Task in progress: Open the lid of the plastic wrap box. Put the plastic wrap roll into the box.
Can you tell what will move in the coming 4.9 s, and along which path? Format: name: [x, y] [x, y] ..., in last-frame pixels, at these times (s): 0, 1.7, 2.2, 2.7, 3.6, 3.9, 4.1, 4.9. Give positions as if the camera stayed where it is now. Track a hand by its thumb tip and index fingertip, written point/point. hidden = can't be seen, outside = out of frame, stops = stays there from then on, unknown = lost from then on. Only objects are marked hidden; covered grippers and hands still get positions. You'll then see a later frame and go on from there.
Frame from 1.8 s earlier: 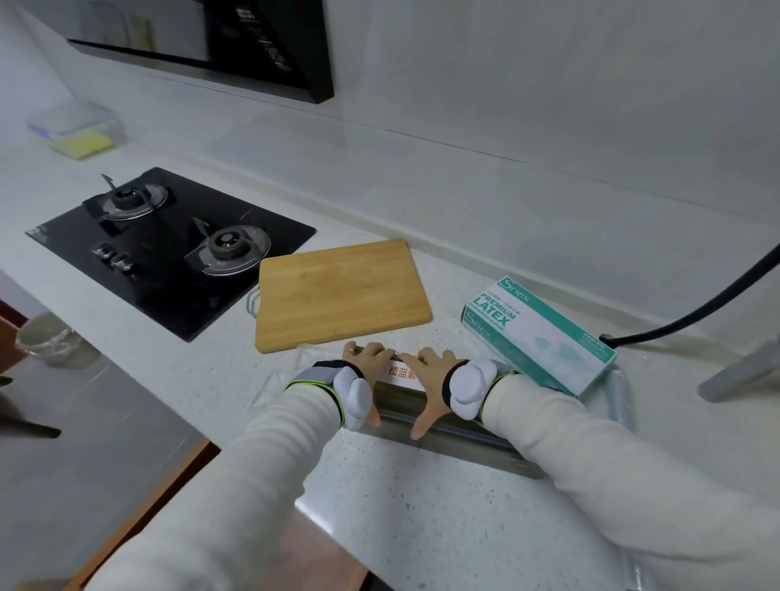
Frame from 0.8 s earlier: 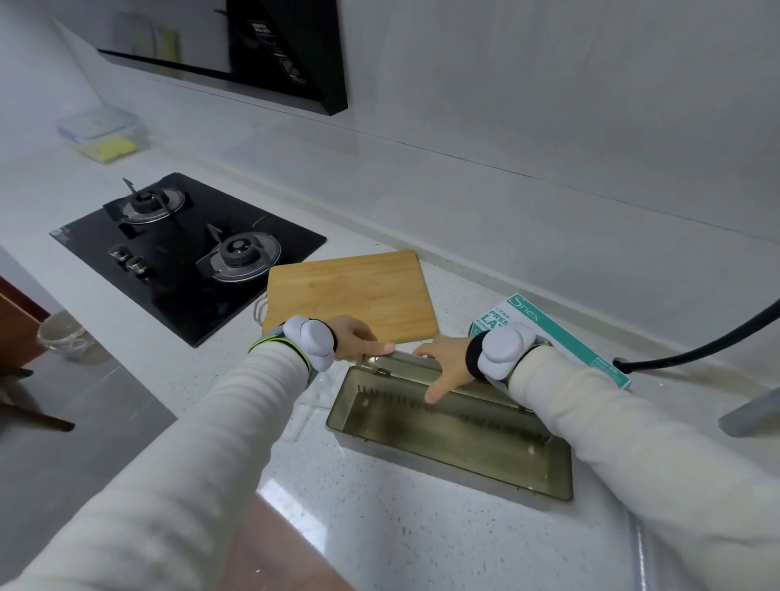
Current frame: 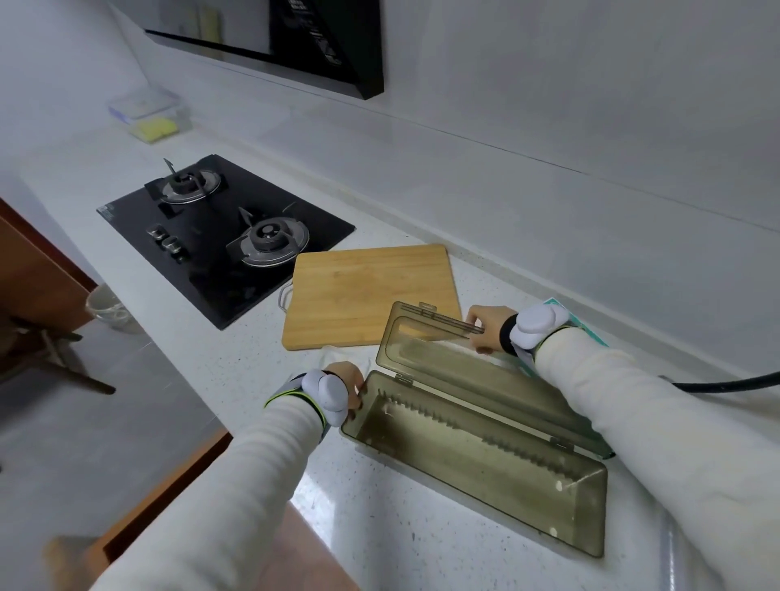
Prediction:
clear square plastic roll bracket: [344, 358] [344, 358] [344, 358] [320, 386] [345, 380] [361, 403] [368, 406] [372, 408]
left hand: [355, 402]/[358, 391] [300, 386]/[287, 384] [316, 388]/[310, 378] [313, 405]/[309, 377] [324, 372]/[340, 370] [338, 393]/[353, 394] [347, 400]/[356, 399] [360, 411]/[356, 401]
right hand: [474, 342]/[470, 330] [347, 346]/[349, 352] [348, 359]/[353, 354] [335, 376]/[338, 367] [339, 333]/[357, 339] [359, 359]/[371, 365] [365, 369]/[374, 366] [377, 380]/[372, 378]

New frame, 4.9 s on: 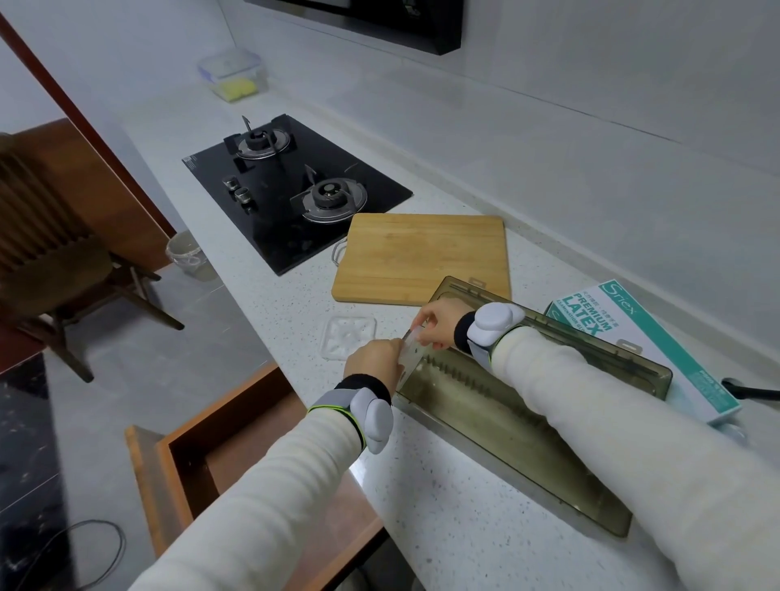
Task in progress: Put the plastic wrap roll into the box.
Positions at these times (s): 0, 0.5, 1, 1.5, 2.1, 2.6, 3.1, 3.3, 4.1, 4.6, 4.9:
left hand: [397, 360]/[394, 351] [396, 360]/[393, 354] [395, 362]/[395, 354] [399, 366]/[396, 359] [389, 342]/[389, 350] [403, 353]/[386, 365] [400, 346]/[379, 360] [400, 350]/[379, 367] [399, 350]/[380, 359] [398, 355]/[376, 364] [397, 352]/[377, 366]

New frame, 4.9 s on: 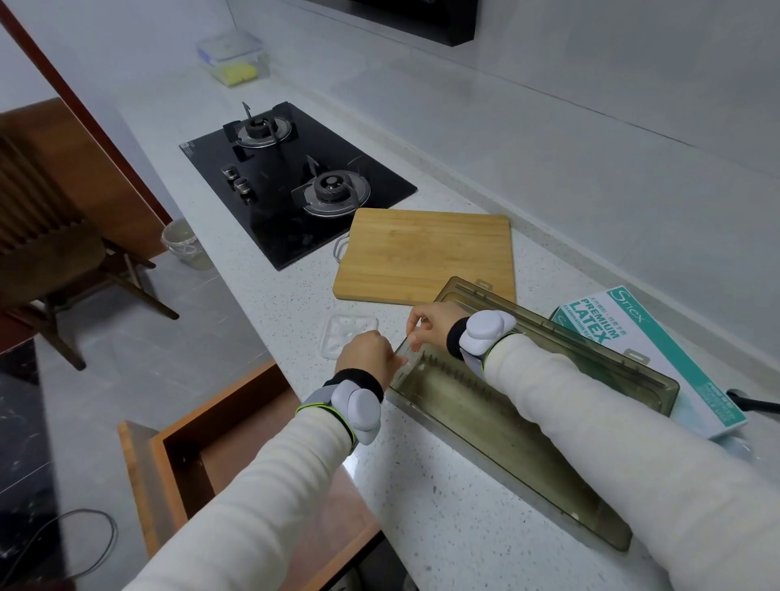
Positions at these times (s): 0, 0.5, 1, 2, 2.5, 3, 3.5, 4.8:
plastic wrap roll: hidden hidden hidden hidden hidden [745, 539] [745, 539] [734, 584]
left hand: [401, 355]/[380, 369] [400, 356]/[379, 365] [406, 361]/[387, 362] [400, 354]/[389, 364] [402, 353]/[385, 345] [497, 354]/[495, 345] [608, 424]/[595, 432] [644, 471]/[638, 477]
right hand: [411, 335]/[410, 335] [409, 337]/[409, 337] [410, 340]/[410, 329] [407, 341]/[410, 324] [421, 331]/[420, 320] [533, 338]/[528, 326] [713, 463]/[719, 452] [695, 552]/[728, 583]

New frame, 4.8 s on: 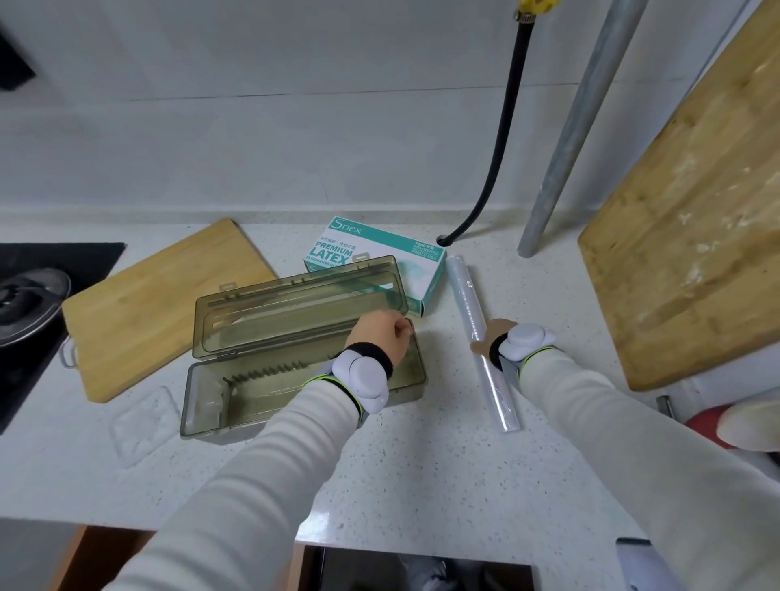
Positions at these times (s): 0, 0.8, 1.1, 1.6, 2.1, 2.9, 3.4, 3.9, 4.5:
translucent green plastic wrap box with hinged lid: [302, 363] [302, 363] [302, 363] [302, 363] [302, 363] [302, 363] [311, 364] [313, 362] [319, 361]
plastic wrap roll: [484, 345] [334, 329] [282, 344] [239, 371] [257, 372] [290, 364] [292, 372] [287, 378] [293, 380]
left hand: [402, 325]/[406, 331] [325, 317]/[327, 327] [274, 331]/[280, 338] [228, 350]/[236, 364] [191, 366]/[192, 369] [163, 363]/[181, 371] [197, 397]/[201, 401] [194, 398]/[194, 396] [193, 400]/[194, 395]
right hand: [473, 345]/[491, 346] [356, 330]/[363, 323] [310, 350]/[312, 316] [250, 379]/[264, 352] [290, 370]/[294, 346] [310, 369]/[318, 348] [304, 378]/[308, 354] [294, 387]/[300, 362] [298, 388]/[304, 366]

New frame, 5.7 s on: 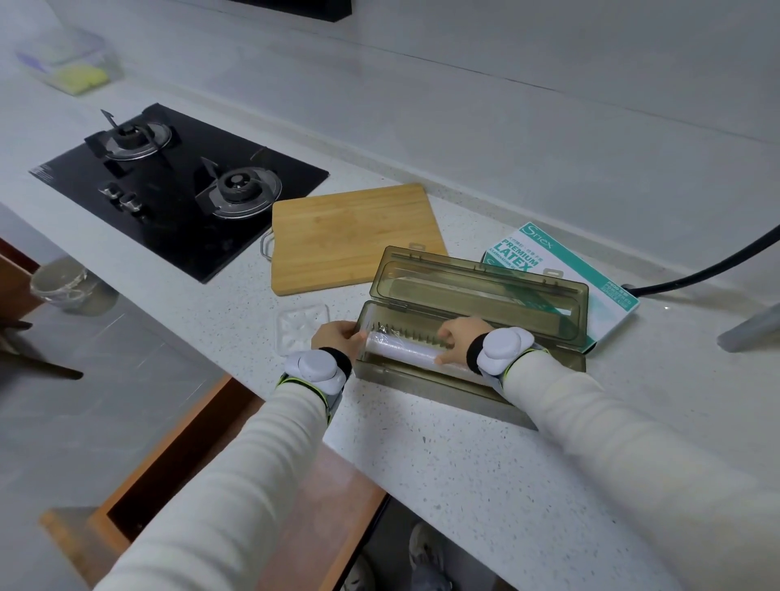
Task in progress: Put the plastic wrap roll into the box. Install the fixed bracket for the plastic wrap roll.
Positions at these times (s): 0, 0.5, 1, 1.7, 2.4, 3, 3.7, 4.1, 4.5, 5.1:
plastic wrap roll: [453, 364] [428, 361] [428, 361] [428, 361] [428, 361] [428, 361] [451, 364] stops
clear square plastic roll bracket: [302, 329] [302, 329] [302, 329] [293, 329] [323, 292] [466, 301] [605, 363] [603, 369] [609, 383] [596, 378]
left hand: [363, 329]/[357, 324] [317, 323]/[305, 326] [265, 327]/[270, 357] [272, 335]/[270, 336] [300, 311]/[297, 304] [434, 319]/[432, 312] [524, 381]/[525, 357] [516, 393]/[517, 366] [514, 393]/[515, 370] [512, 382]/[518, 374]
right hand: [432, 355]/[440, 333] [359, 297]/[363, 295] [310, 308]/[324, 316] [321, 319]/[323, 316] [338, 277]/[362, 266] [484, 285]/[486, 283] [615, 346]/[625, 339] [609, 354]/[624, 342] [613, 368]/[631, 359] [608, 364]/[618, 348]

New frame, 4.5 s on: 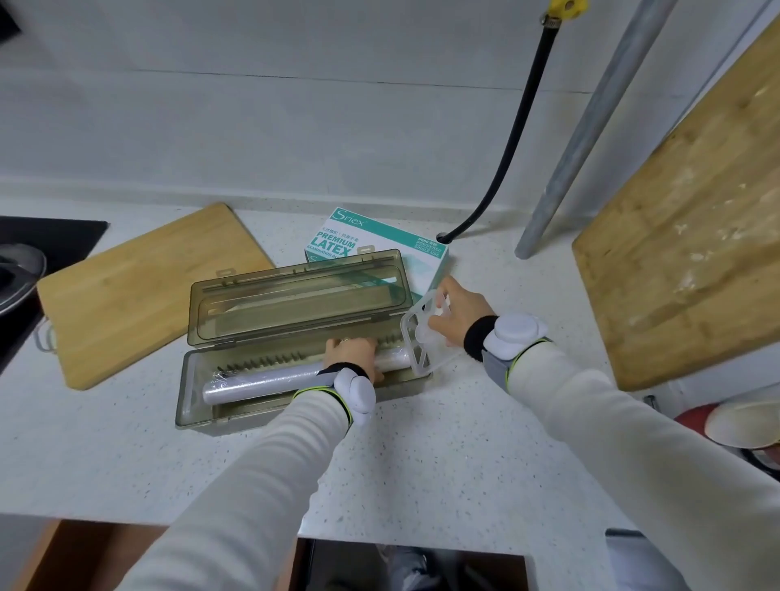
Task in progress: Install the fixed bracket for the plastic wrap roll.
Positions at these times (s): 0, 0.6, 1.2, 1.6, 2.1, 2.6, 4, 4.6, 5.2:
clear square plastic roll bracket: [430, 331] [422, 331] [425, 328] [417, 329] [408, 334] [408, 336] [411, 345] stops
left hand: [377, 371]/[373, 349] [369, 363]/[375, 352] [367, 344]/[374, 322] [368, 343]/[375, 322] [368, 344]/[373, 324] [368, 346]/[375, 324] [388, 360]/[380, 345] [387, 357]/[383, 340] [389, 361]/[384, 347]
right hand: [431, 316]/[441, 302] [428, 314]/[432, 296] [431, 305]/[435, 284] [414, 303]/[417, 291] [394, 307]/[406, 314] [388, 315]/[400, 318] [394, 323]/[410, 339] [403, 322]/[405, 328] [405, 330]/[410, 341]

